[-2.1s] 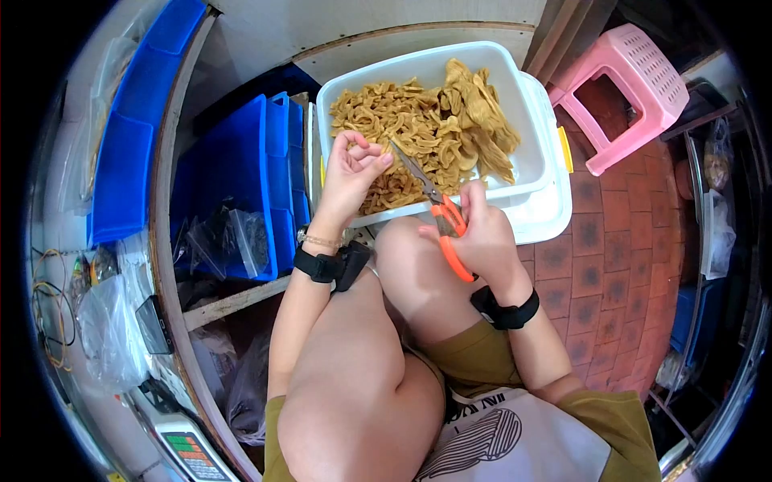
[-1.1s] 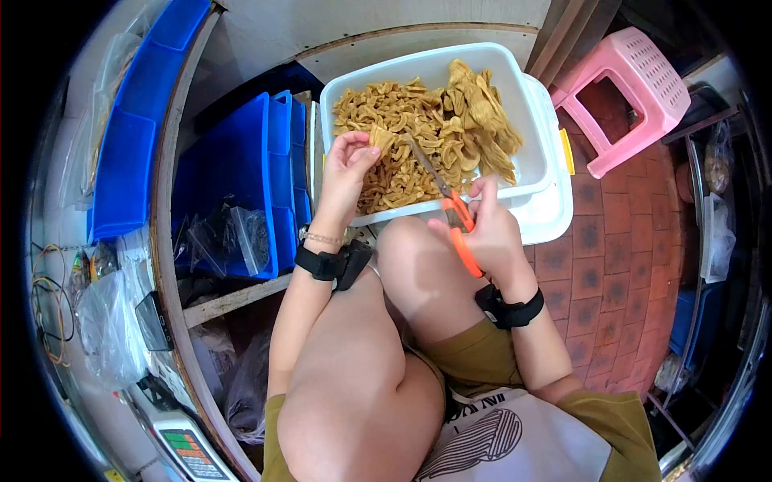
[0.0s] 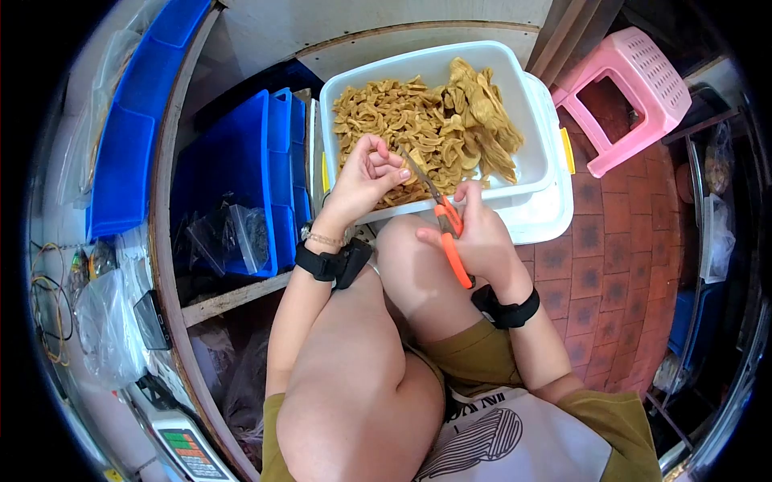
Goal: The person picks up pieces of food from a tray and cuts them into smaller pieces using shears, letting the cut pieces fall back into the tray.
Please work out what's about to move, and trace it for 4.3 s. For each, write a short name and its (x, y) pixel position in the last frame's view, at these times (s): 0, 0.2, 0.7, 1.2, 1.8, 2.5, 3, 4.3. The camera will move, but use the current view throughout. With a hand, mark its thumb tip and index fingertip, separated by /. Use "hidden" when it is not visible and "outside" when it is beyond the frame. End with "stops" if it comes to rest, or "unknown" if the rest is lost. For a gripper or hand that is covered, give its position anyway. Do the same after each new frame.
orange-handled shears: (444, 210) (444, 208) (447, 211) (447, 204) (446, 211) (455, 196) (443, 207) (440, 208)
left hand: (407, 169)/(386, 151) (394, 156)/(373, 144) (415, 182)/(395, 158) (415, 175)/(395, 148) (410, 165)/(395, 147) (389, 149)/(376, 139) (380, 159)/(372, 146) (393, 158)/(387, 146)
right hand: (419, 232)/(458, 195) (425, 227)/(465, 199) (425, 231)/(464, 194) (427, 224)/(471, 193) (420, 233)/(461, 197) (432, 215)/(479, 192) (421, 234)/(454, 191) (420, 227)/(450, 198)

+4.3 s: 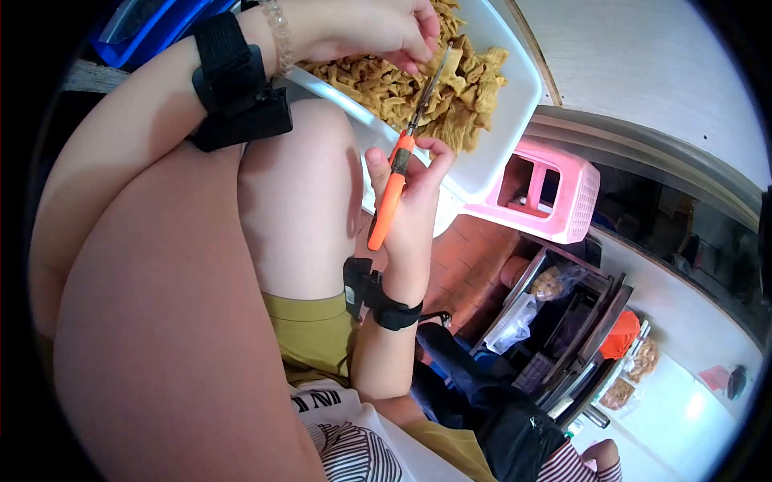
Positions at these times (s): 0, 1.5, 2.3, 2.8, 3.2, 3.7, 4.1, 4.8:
orange-handled shears: (404, 145) (422, 140) (421, 142) (423, 148) (434, 147) (408, 143) stops
small tan food piece: (442, 64) (458, 57) (460, 59) (465, 87) (453, 54) (449, 46) (454, 70) (454, 49)
left hand: (424, 53)/(431, 38) (440, 52)/(426, 66) (445, 67)/(416, 73) (456, 91)/(422, 94) (442, 52)/(414, 61) (434, 34)/(417, 50) (445, 72)/(420, 81) (439, 40)/(413, 52)
right hand: (369, 146)/(415, 143) (378, 142)/(437, 149) (383, 137)/(434, 155) (381, 139)/(437, 157) (399, 140)/(446, 162) (370, 143)/(420, 151) (370, 134)/(418, 140) (368, 137)/(425, 155)

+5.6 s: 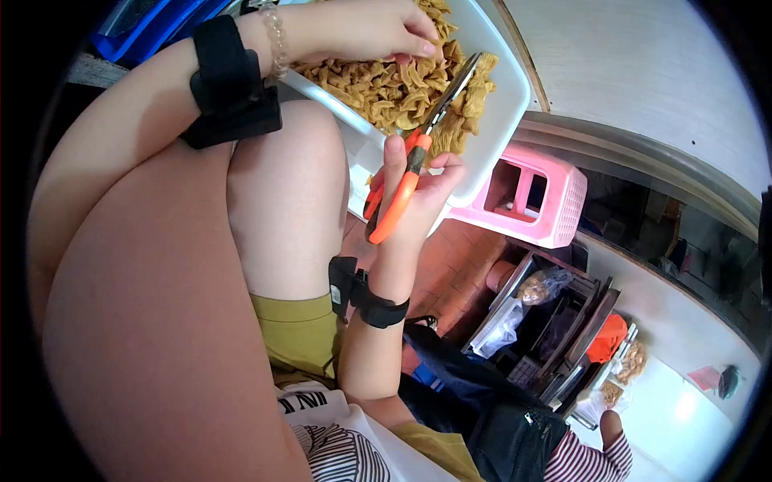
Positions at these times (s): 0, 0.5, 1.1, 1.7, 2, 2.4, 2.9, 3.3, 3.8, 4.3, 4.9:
orange-handled shears: (419, 143) (409, 143) (403, 146) (403, 144) (399, 143) (402, 142) (403, 142) (405, 146) (400, 146) (400, 142) (417, 125)
small tan food piece: (442, 53) (445, 36) (445, 37) (444, 60) (441, 58) (446, 62) (443, 78) (442, 77) (439, 80) (440, 74) (431, 57)
left hand: (433, 50)/(424, 56) (433, 35)/(430, 31) (436, 34)/(431, 34) (432, 53)/(432, 57) (430, 53)/(430, 55) (435, 55)/(433, 58) (436, 71)/(436, 71) (433, 70)/(434, 71) (424, 76)/(424, 73) (438, 70)/(434, 67) (440, 44)/(440, 45)
right hand: (394, 129)/(436, 157) (375, 138)/(422, 156) (363, 142)/(417, 151) (366, 139)/(412, 146) (364, 139)/(408, 144) (368, 136)/(408, 141) (369, 132)/(406, 138) (381, 128)/(412, 141) (362, 139)/(413, 152) (365, 133)/(413, 150) (382, 126)/(446, 130)

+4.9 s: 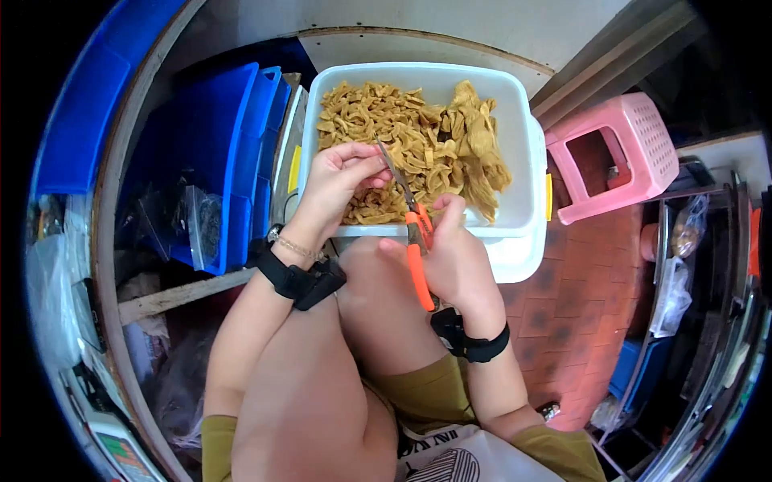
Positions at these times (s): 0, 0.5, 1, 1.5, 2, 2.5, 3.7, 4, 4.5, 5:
orange-handled shears: (414, 221) (410, 222) (402, 222) (404, 220) (405, 221) (446, 210) (463, 145) (497, 161) (489, 202) (495, 204)
large tan food slice: hidden hidden hidden hidden hidden hidden (448, 106) (437, 104) (397, 133) (376, 152)
left hand: (380, 155)/(385, 152) (384, 165)/(385, 156) (376, 151)/(374, 143) (391, 164)/(391, 158) (382, 156)/(382, 153) (376, 158)/(373, 150) (374, 166)/(376, 150) (374, 163)/(375, 144) (375, 147)/(360, 97) (388, 156)/(383, 148)
right hand: (386, 244)/(443, 201) (376, 245)/(435, 209) (374, 238)/(423, 214) (372, 232)/(427, 212) (378, 235)/(433, 213) (416, 221)/(470, 214) (469, 154)/(488, 119) (493, 178)/(528, 148) (495, 237)/(523, 185) (475, 236)/(515, 203)

